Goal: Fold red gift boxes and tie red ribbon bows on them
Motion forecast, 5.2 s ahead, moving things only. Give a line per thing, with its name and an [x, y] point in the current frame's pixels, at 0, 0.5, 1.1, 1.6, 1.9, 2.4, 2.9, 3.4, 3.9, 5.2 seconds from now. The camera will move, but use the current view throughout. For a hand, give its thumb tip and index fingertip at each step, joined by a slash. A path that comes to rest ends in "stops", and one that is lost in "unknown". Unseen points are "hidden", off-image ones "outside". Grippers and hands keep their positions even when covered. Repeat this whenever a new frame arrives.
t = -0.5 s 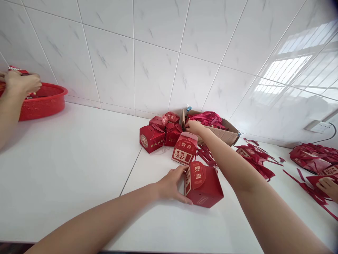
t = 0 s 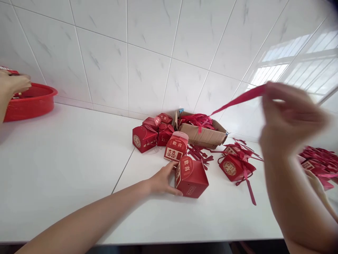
red gift box with gold lettering: [191, 178] [189, 178] [205, 182] [205, 182] [205, 182] [199, 181] [195, 181] [193, 179] [192, 179] [197, 186]
red satin ribbon: [238, 100] [269, 242] [214, 207] [211, 209] [208, 209] stops
left hand: [182, 199]/[183, 164] [180, 192]/[182, 159] [202, 161]/[196, 169] [197, 165]/[194, 169] [197, 164]/[195, 168] [191, 161]/[192, 164] [192, 162]/[194, 161] [182, 146]/[191, 150] [188, 152]/[192, 153] [198, 163]/[194, 160]
right hand: [268, 103]/[267, 89] [284, 144]/[284, 134] [217, 180]/[213, 152] [209, 178]/[208, 160] [210, 179]/[211, 173] [210, 178]/[210, 170] [206, 173]/[203, 163] [202, 170]/[201, 163] [199, 168]/[201, 164] [205, 165]/[199, 164]

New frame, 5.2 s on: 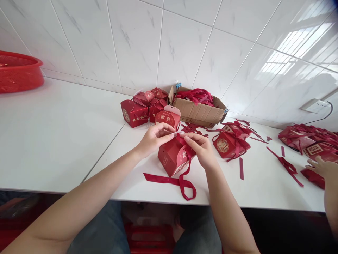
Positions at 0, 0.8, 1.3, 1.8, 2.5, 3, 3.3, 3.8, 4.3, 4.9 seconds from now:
red gift box with gold lettering: [174, 157] [174, 157] [174, 157] [173, 158] [172, 159] [171, 156] [169, 154] stops
red satin ribbon: [183, 176] [183, 176] [188, 163] [185, 162] [180, 158] [168, 157] [157, 150] [168, 139] [173, 135] [173, 132]
left hand: [177, 135]/[175, 133] [176, 137]/[180, 134] [153, 117]/[166, 113] [123, 105]/[134, 98] [145, 116]/[137, 104] [156, 168]/[150, 183] [158, 178]/[161, 176] [150, 145]/[154, 155] [143, 116]/[151, 118] [154, 77]/[158, 95]
right hand: [186, 137]/[181, 136] [184, 138]/[178, 137] [189, 146]/[182, 131] [183, 145]/[179, 139] [179, 146]/[179, 145] [183, 148]/[182, 145] [197, 155]/[191, 158] [192, 147]/[180, 158] [203, 141]/[200, 138] [223, 116]/[227, 115]

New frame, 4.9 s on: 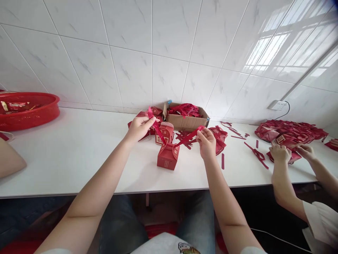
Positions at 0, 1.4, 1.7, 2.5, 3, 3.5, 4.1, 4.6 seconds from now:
red satin ribbon: [170, 145] [178, 140] [175, 141] [173, 140] [172, 141] [171, 140] [172, 129] [172, 129]
right hand: [198, 131]/[202, 129] [190, 113]/[189, 118] [188, 114]/[186, 116] [181, 108]/[179, 112] [178, 109]/[176, 114] [177, 109]/[175, 113] [171, 115]/[172, 114] [171, 111]/[174, 119]

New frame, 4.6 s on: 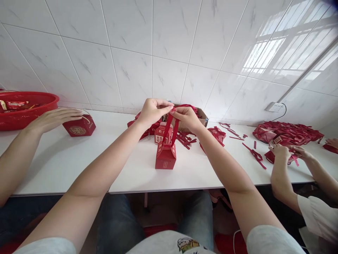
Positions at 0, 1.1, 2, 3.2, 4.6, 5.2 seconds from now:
red satin ribbon: [171, 128] [170, 132] [165, 146] [164, 149] [167, 150] [167, 151]
left hand: [175, 108]/[173, 106] [174, 113]/[177, 122] [134, 141]/[133, 143] [164, 151]/[165, 147] [165, 151]/[156, 156] [160, 147]/[153, 153]
right hand: [170, 111]/[173, 118] [175, 124]/[168, 127] [201, 151]/[198, 154] [167, 156]/[166, 146] [173, 151]/[176, 154] [176, 152]/[180, 155]

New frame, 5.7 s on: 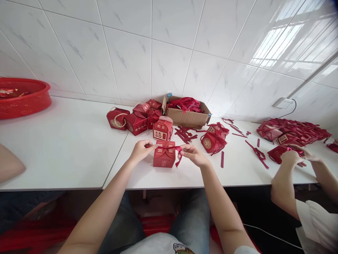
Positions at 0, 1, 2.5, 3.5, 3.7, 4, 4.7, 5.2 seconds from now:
left hand: [159, 145]/[152, 150] [170, 136]/[170, 138] [168, 136]/[164, 140] [175, 128]/[177, 127] [169, 135]/[162, 142] [166, 142]/[163, 144] [166, 146]/[163, 142] [165, 144]/[166, 140]
right hand: [182, 152]/[178, 152] [169, 144]/[169, 147] [165, 144]/[171, 151] [164, 145]/[169, 153] [165, 145]/[172, 153] [165, 145]/[170, 144] [165, 145]/[165, 145] [165, 147]/[165, 148]

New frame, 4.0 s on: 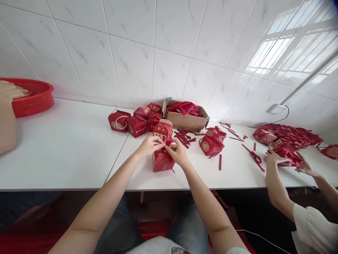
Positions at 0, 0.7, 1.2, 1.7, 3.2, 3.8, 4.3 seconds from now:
red satin ribbon: [168, 145] [167, 149] [167, 150] [166, 149] [168, 154] stops
left hand: [167, 144]/[164, 146] [166, 147]/[164, 144] [166, 146]/[166, 142] [165, 143]/[163, 138] [165, 151]/[165, 151] [165, 150]/[164, 146] [168, 149]/[167, 150]
right hand: [166, 146]/[170, 146] [165, 147]/[165, 147] [165, 149]/[165, 150] [167, 145]/[165, 151] [175, 151]/[170, 144] [174, 151]/[166, 152] [170, 153]/[164, 151]

